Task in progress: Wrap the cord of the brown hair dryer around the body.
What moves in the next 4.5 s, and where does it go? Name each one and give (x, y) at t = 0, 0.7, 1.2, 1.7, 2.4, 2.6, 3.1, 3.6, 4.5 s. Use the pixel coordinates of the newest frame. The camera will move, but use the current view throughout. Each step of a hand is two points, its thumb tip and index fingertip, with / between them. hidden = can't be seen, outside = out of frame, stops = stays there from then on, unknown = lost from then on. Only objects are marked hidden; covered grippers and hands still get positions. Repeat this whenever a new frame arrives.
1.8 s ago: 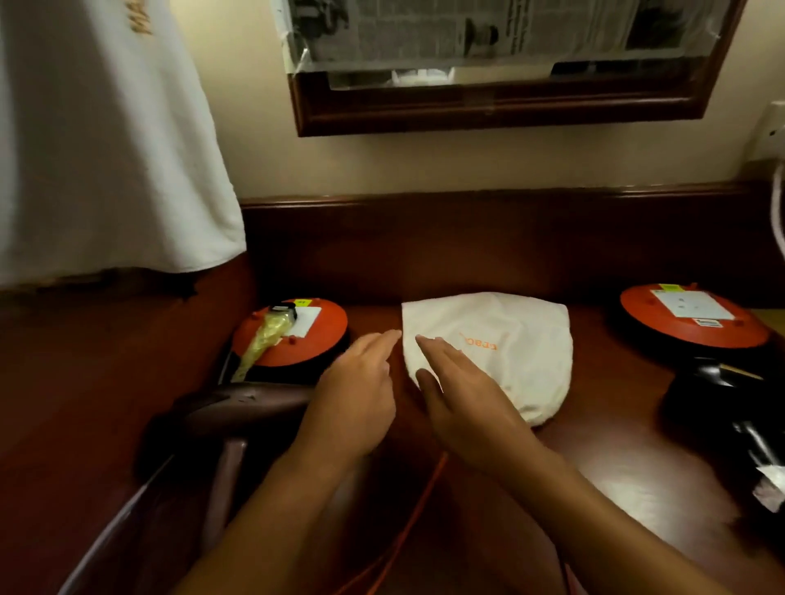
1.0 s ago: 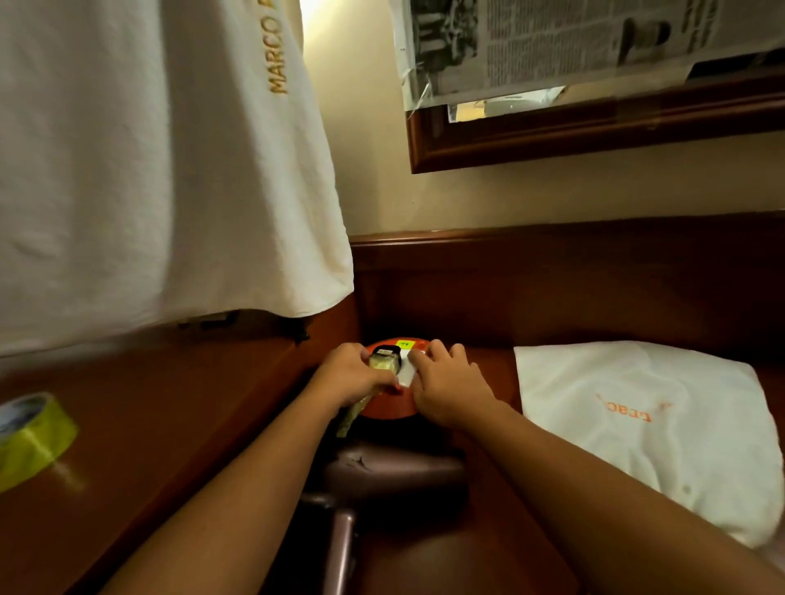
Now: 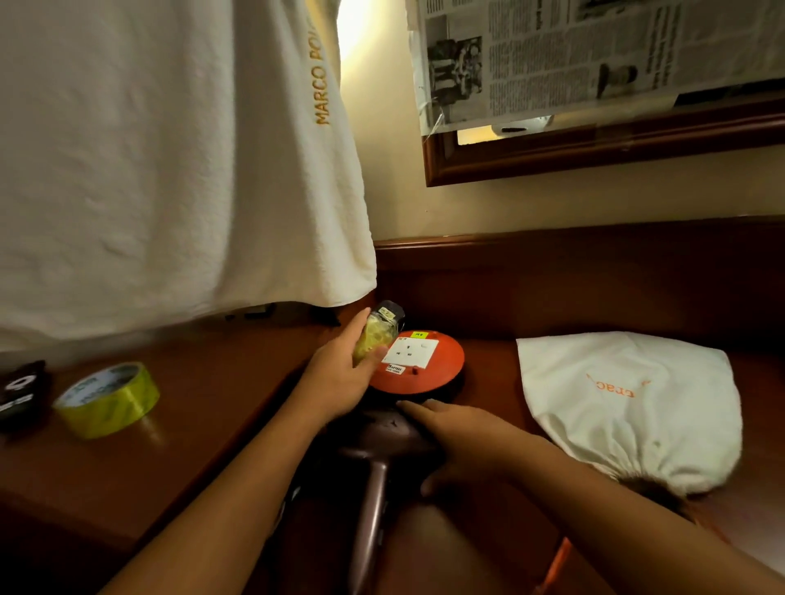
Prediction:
brown hair dryer: (386, 442) (687, 406) (689, 392) (704, 407) outside outside outside outside outside
left hand: (384, 345)/(366, 307) (477, 383)/(479, 320) (580, 379)/(583, 354) (624, 472)/(625, 465) (597, 373)/(617, 393) (677, 412)/(649, 430) (629, 356)/(617, 368) (621, 438)/(623, 463) (605, 455)/(598, 454)
right hand: (420, 489)/(400, 399) (740, 464)/(750, 361) (729, 436)/(747, 378) (664, 468)/(630, 416) (662, 418)/(677, 403) (676, 416)/(696, 405) (685, 424)/(698, 415) (685, 438)/(696, 423) (692, 453)/(703, 440)

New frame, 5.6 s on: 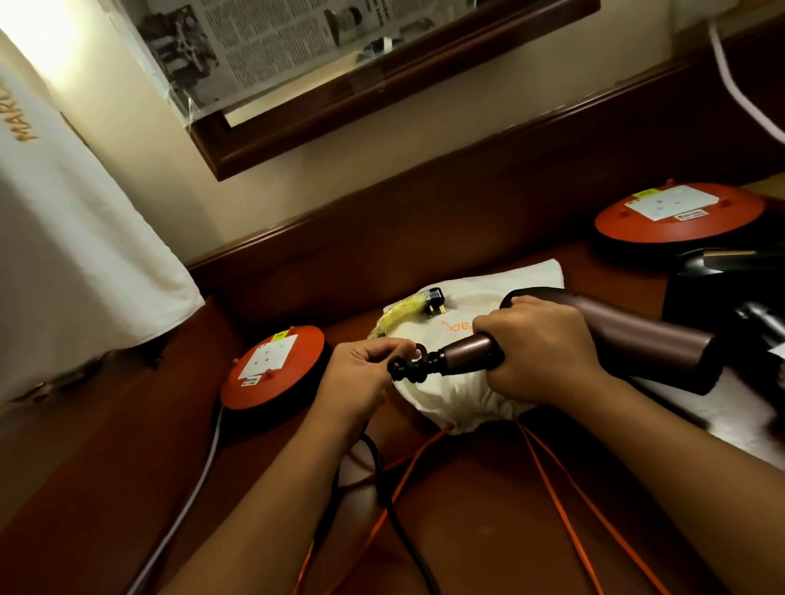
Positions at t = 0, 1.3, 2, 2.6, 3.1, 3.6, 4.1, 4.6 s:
left hand: (405, 351)/(418, 350) (404, 332)/(411, 338) (422, 327)/(413, 333) (458, 409)/(453, 392) (430, 320)/(423, 316) (452, 378)/(456, 389) (434, 316)/(434, 317) (445, 372)/(439, 382)
right hand: (495, 367)/(492, 348) (498, 362)/(496, 344) (490, 363)/(489, 345) (502, 346)/(506, 331) (495, 359)/(495, 344) (501, 347)/(506, 334) (502, 357)/(502, 342) (503, 347)/(508, 335)

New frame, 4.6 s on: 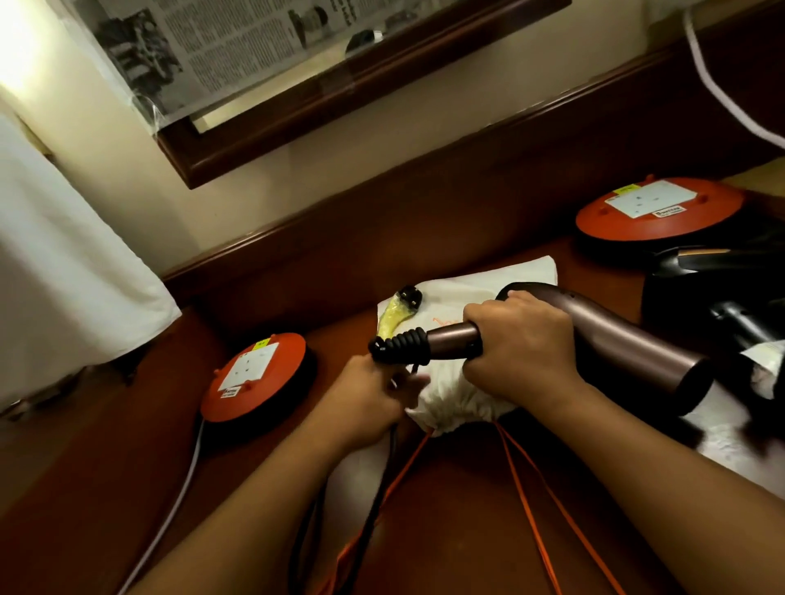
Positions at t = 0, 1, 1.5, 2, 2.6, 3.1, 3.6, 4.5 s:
brown hair dryer: (574, 329) (570, 327) (572, 329) (569, 333) (579, 324) (582, 326) (612, 310) (591, 311)
left hand: (421, 380)/(415, 391) (415, 320)/(412, 315) (439, 408)/(427, 402) (416, 307)/(415, 308) (467, 376)/(447, 378) (425, 310)/(432, 313) (468, 334)/(476, 302) (462, 321)/(490, 324)
right hand: (479, 353)/(484, 340) (474, 361)/(469, 346) (478, 356)/(480, 341) (478, 368)/(474, 351) (490, 360)/(492, 333) (487, 355)/(489, 339) (526, 305)/(522, 282) (508, 341)/(500, 325)

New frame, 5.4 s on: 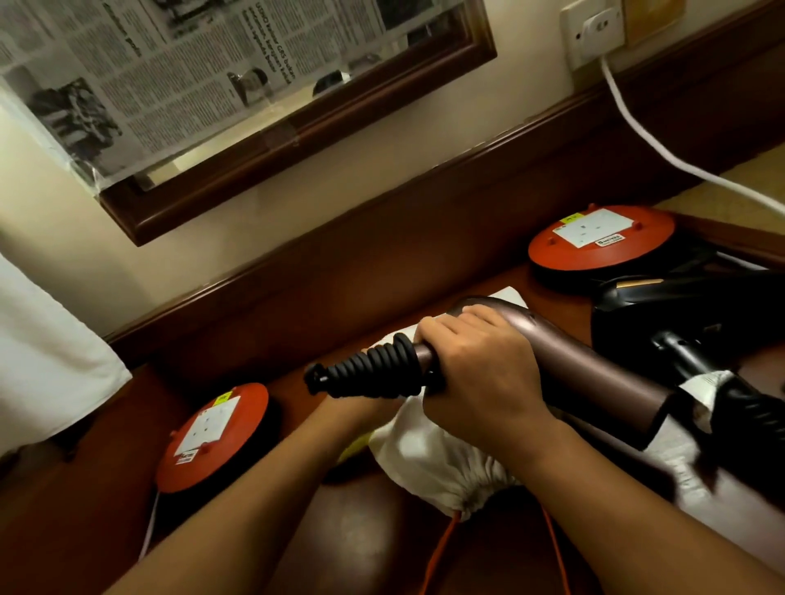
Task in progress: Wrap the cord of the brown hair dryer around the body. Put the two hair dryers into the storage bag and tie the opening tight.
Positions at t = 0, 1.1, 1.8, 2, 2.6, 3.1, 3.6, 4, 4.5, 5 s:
brown hair dryer: (540, 350) (524, 359) (415, 383) (319, 451) (224, 494) (196, 509) (185, 532) (144, 564) (145, 556) (145, 556)
white drawstring storage bag: (429, 423) (429, 423) (429, 423) (429, 423) (429, 423) (429, 423) (429, 423) (429, 423) (429, 423) (393, 367)
left hand: (427, 405)/(388, 422) (385, 392)/(405, 369) (227, 541)/(197, 464) outside outside outside/(76, 583) outside outside outside/(347, 551) (384, 435)/(384, 418)
right hand: (440, 369)/(432, 356) (442, 409)/(425, 394) (328, 500)/(306, 493) outside outside (211, 578)/(176, 544) outside/(216, 594) outside/(207, 561) (485, 518)/(455, 466) (409, 425)/(411, 415)

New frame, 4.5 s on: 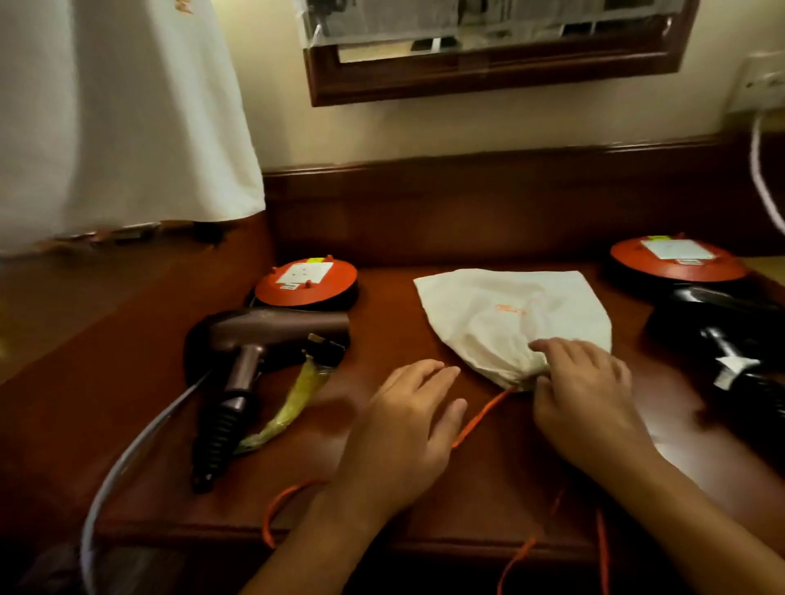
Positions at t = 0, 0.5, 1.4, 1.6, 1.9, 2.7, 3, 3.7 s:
brown hair dryer: (258, 339) (258, 339) (258, 339) (258, 339) (258, 339) (264, 333) (267, 329) (281, 326)
white drawstring storage bag: (518, 320) (492, 282) (486, 290) (487, 297) (490, 304) stops
left hand: (462, 396)/(458, 361) (467, 325)/(464, 317) (407, 304)/(412, 303) (420, 314)/(422, 303) (410, 374)/(431, 340) (165, 449)/(191, 412) (153, 421)/(185, 385) (282, 410)/(263, 328)
right hand: (546, 388)/(533, 353) (489, 325)/(489, 322) (571, 316)/(558, 301) (554, 330)/(550, 305) (411, 403)/(400, 373) (208, 519)/(172, 454) (211, 491)/(190, 445) (325, 351)/(333, 369)

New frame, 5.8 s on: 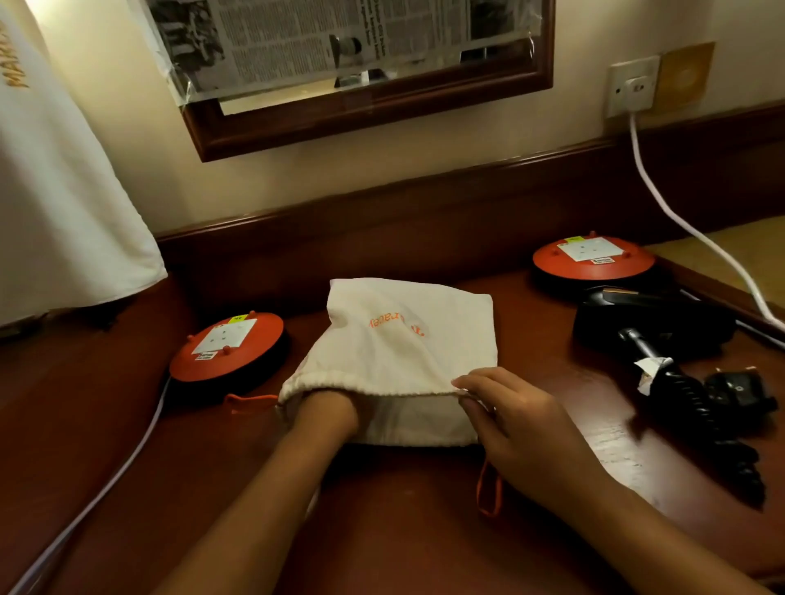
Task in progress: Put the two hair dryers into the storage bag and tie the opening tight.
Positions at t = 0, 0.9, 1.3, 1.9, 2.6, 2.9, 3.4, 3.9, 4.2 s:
black hair dryer: (640, 337) (635, 336) (635, 336) (632, 335) (683, 339) (682, 338) (710, 348) (691, 341) (588, 317)
left hand: (337, 395)/(327, 392) (669, 359)/(645, 347) (702, 373)/(682, 395) (724, 397)/(652, 343) (696, 409)/(670, 374) (704, 405)/(687, 364) (684, 397)/(666, 374) (701, 394)/(670, 369) (605, 429)/(565, 365)
right hand: (463, 403)/(453, 383) (732, 395)/(747, 362) (728, 395)/(748, 357) (718, 413)/(716, 385) (718, 412)/(719, 387) (711, 414)/(718, 386) (751, 395)/(756, 368) (728, 408)/(726, 364) (601, 399)/(610, 340)

